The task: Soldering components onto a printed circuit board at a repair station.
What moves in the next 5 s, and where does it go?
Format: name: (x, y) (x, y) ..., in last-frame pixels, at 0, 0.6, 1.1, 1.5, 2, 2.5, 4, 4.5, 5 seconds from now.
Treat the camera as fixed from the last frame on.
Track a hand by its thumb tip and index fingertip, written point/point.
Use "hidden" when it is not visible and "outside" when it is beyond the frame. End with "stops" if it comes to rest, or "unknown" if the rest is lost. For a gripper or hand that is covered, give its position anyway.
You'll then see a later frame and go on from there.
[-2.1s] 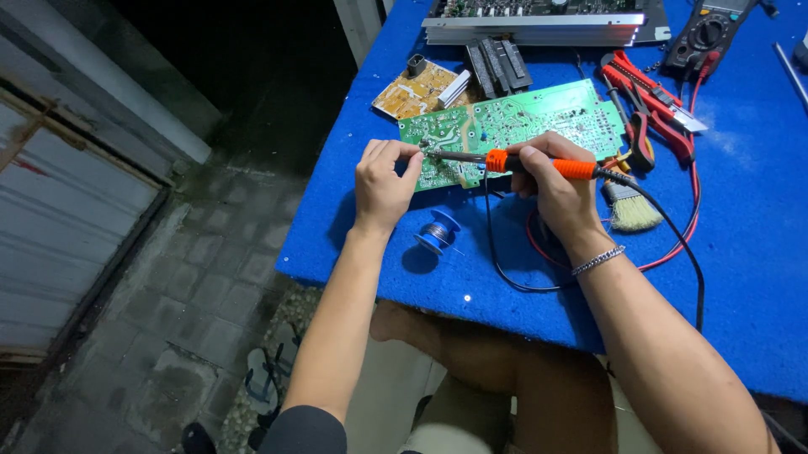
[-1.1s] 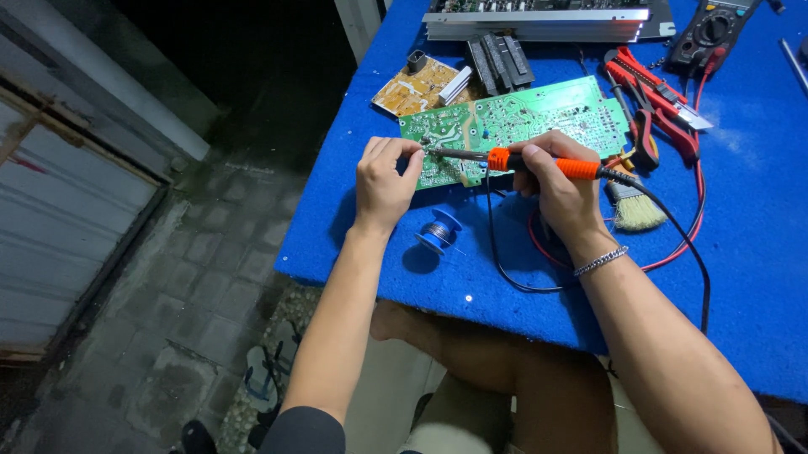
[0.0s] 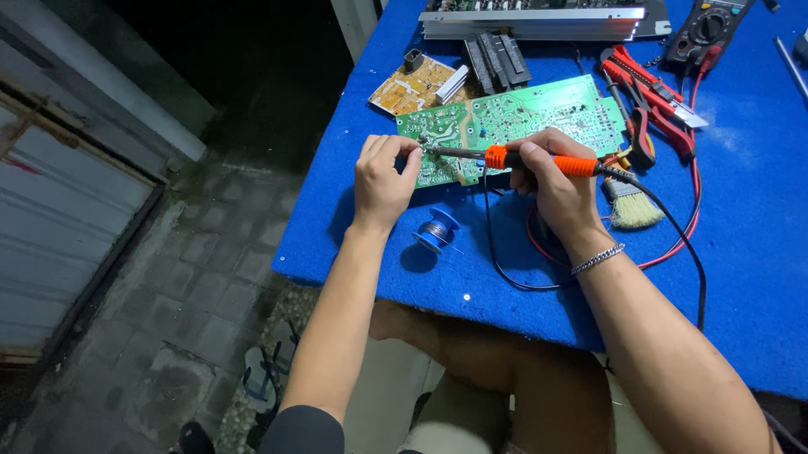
orange soldering iron: (516, 159) (516, 160) (518, 158) (523, 155) (571, 134) outside outside stops
green circuit board: (510, 127) (510, 127) (510, 127) (510, 127) (510, 127) (510, 127) (510, 127) (526, 137) (510, 141)
black multimeter probe: hidden hidden hidden hidden hidden (543, 189) (541, 198) (404, 111) (383, 160)
red and black needle-nose pliers: (644, 119) (644, 119) (644, 119) (644, 119) (644, 119) (644, 119) hidden (652, 81) (489, 151)
left hand: (418, 149)/(417, 153) (419, 148)/(417, 153) (418, 149)/(417, 153) (420, 147)/(418, 152) (423, 144)/(424, 147) (423, 155)/(421, 159) (535, 174)/(549, 170) (433, 126)/(430, 128) (409, 161)/(403, 160)
right hand: (524, 144)/(507, 146) (523, 145)/(508, 147) (528, 142)/(510, 144) (534, 138)/(518, 142) (590, 110)/(571, 119) outside (640, 125)/(652, 114) (638, 94)/(654, 81) (491, 171)/(477, 145)

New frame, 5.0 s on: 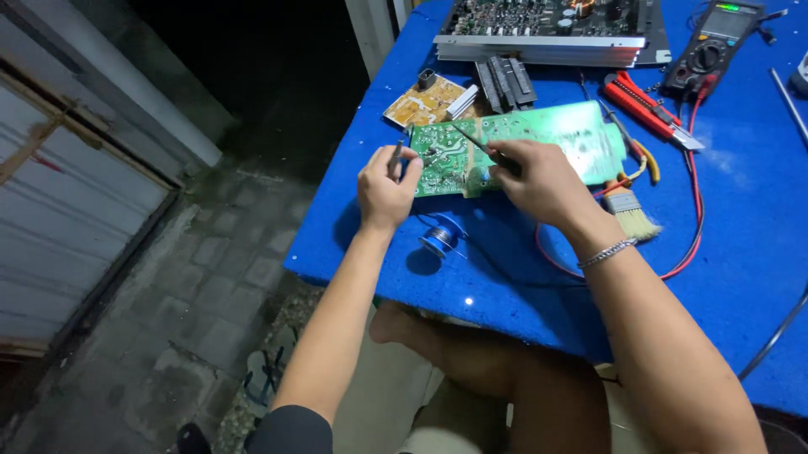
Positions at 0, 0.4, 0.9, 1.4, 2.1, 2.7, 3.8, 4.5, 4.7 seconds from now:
green circuit board: (515, 149) (521, 161) (528, 163) (528, 161) (526, 160) (530, 160) (514, 163) (523, 160) (521, 159)
black multimeter probe: (396, 159) (414, 158) (417, 155) (418, 157) (420, 157) (422, 153) (413, 154) stops
red and black needle-nose pliers: (495, 155) (488, 162) (473, 155) (472, 193) (468, 178) (464, 178) (646, 156) stops
red utility knife: (649, 110) (649, 110) (649, 110) (649, 110) (649, 110) (649, 110) (649, 109) (693, 100) (684, 90)
right hand: (496, 173)/(484, 150) (489, 177)/(487, 156) (483, 164)/(477, 147) (472, 197)/(465, 205) (473, 189)/(468, 199) (463, 182)/(470, 183) (675, 133)/(691, 130) (734, 66)/(742, 65) (659, 89)/(666, 86)

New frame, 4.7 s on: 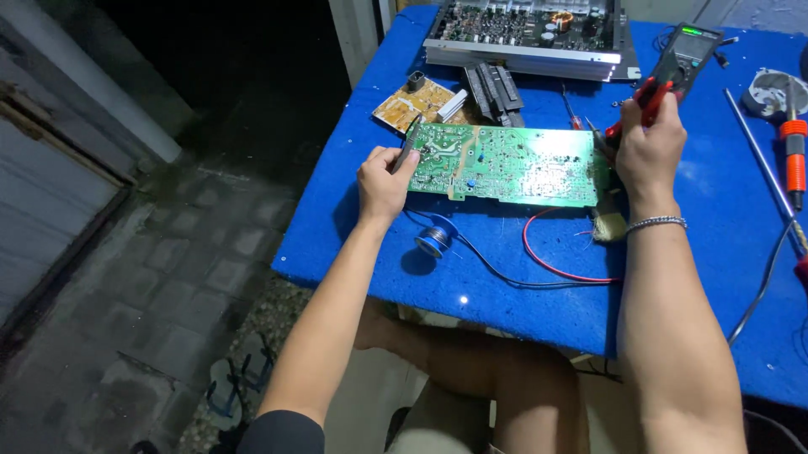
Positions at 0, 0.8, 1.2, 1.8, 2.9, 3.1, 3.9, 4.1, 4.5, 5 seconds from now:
orange soldering iron: (794, 143) (794, 143) (794, 143) (794, 143) (794, 143) (794, 143) (785, 146) (782, 144) (613, 88) (524, 143)
red utility knife: (649, 106) (460, 167) (451, 167) (471, 166) (643, 128) (630, 133) (653, 151) stops
right hand: (628, 103)/(633, 101) (453, 176)/(459, 149) (447, 176)/(455, 151) (449, 172)/(447, 140) (618, 142)/(637, 121) (609, 145)/(622, 125) (770, 165)/(781, 157) (778, 166)/(800, 150) (612, 89)/(614, 81) (516, 146)/(526, 128)

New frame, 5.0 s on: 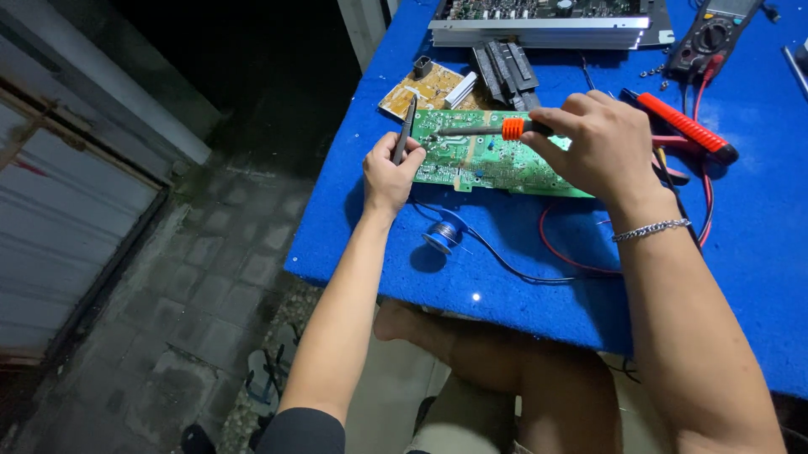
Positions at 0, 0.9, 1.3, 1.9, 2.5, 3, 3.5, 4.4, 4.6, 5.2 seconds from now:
orange soldering iron: (533, 127) (529, 135) (530, 136) (531, 135) (532, 136) (533, 138) (546, 129) outside outside outside
right hand: (526, 130)/(537, 110) (528, 136)/(534, 124) (528, 137)/(535, 126) (529, 137)/(536, 126) (529, 137)/(534, 126) (530, 139)/(535, 128) (541, 133)/(551, 123) outside outside (700, 91)/(711, 93)

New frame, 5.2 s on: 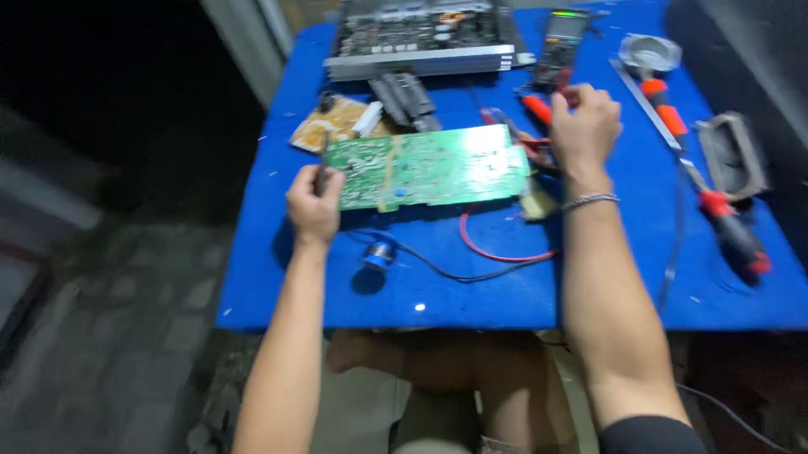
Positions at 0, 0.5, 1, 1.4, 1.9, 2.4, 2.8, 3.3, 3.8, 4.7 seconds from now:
red and black needle-nose pliers: (537, 146) (537, 146) (537, 146) (537, 143) (488, 119) (404, 170) stops
red utility knife: (540, 110) (544, 109) (547, 107) (557, 119) stops
right hand: (559, 96)/(567, 97) (553, 117)/(561, 113) (552, 119)/(548, 119) (544, 161)/(550, 154) (480, 121)/(503, 125) (413, 183)/(426, 171) (407, 183)/(423, 173) (404, 183)/(420, 175) (405, 181)/(422, 173) (403, 181)/(423, 180)

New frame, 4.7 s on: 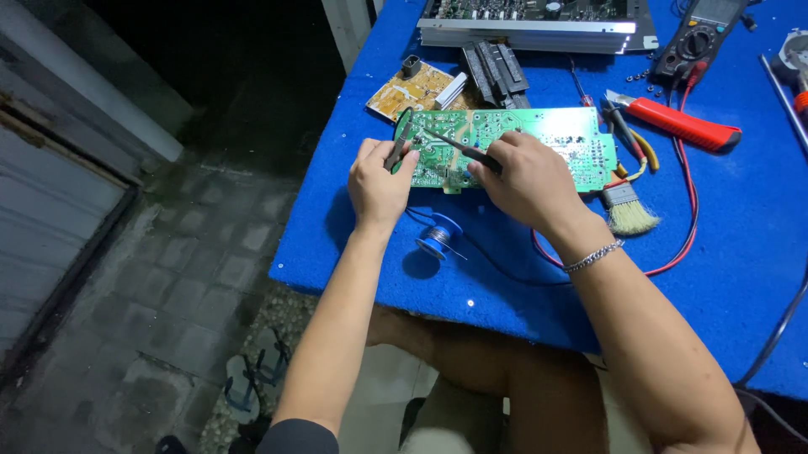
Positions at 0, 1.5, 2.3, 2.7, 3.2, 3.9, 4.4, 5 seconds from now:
black multimeter probe: (399, 145) (406, 157) (414, 148) (415, 148) (418, 145) (423, 133) (402, 139) (401, 141)
red and black needle-nose pliers: (477, 155) (560, 119) (491, 151) (490, 153) (490, 152) (485, 155) (496, 140) (485, 142)
right hand: (474, 166)/(496, 169) (556, 122)/(579, 142) (493, 165)/(513, 165) (491, 166)/(510, 166) (491, 164)/(511, 163) (486, 166)/(505, 166) (491, 149)/(512, 164) (479, 152)/(503, 163)

